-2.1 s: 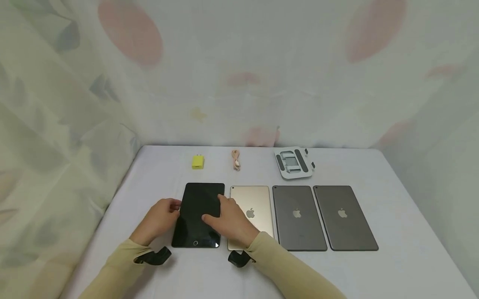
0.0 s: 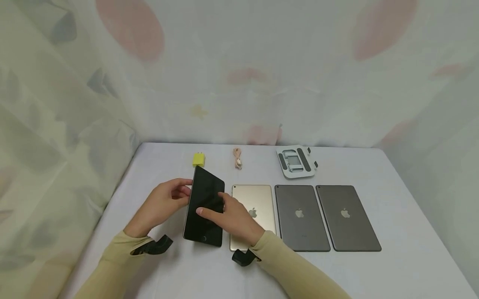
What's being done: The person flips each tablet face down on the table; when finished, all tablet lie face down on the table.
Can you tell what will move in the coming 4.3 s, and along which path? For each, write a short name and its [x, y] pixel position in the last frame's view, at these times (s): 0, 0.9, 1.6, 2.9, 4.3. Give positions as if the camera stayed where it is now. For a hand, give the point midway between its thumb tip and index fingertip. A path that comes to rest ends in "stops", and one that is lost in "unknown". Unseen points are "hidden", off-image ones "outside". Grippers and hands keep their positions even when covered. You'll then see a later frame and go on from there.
left hand: [185, 191] [191, 187] [192, 187] [202, 197] [195, 200]
right hand: [205, 201] [203, 203] [198, 203] [210, 197] [223, 207]

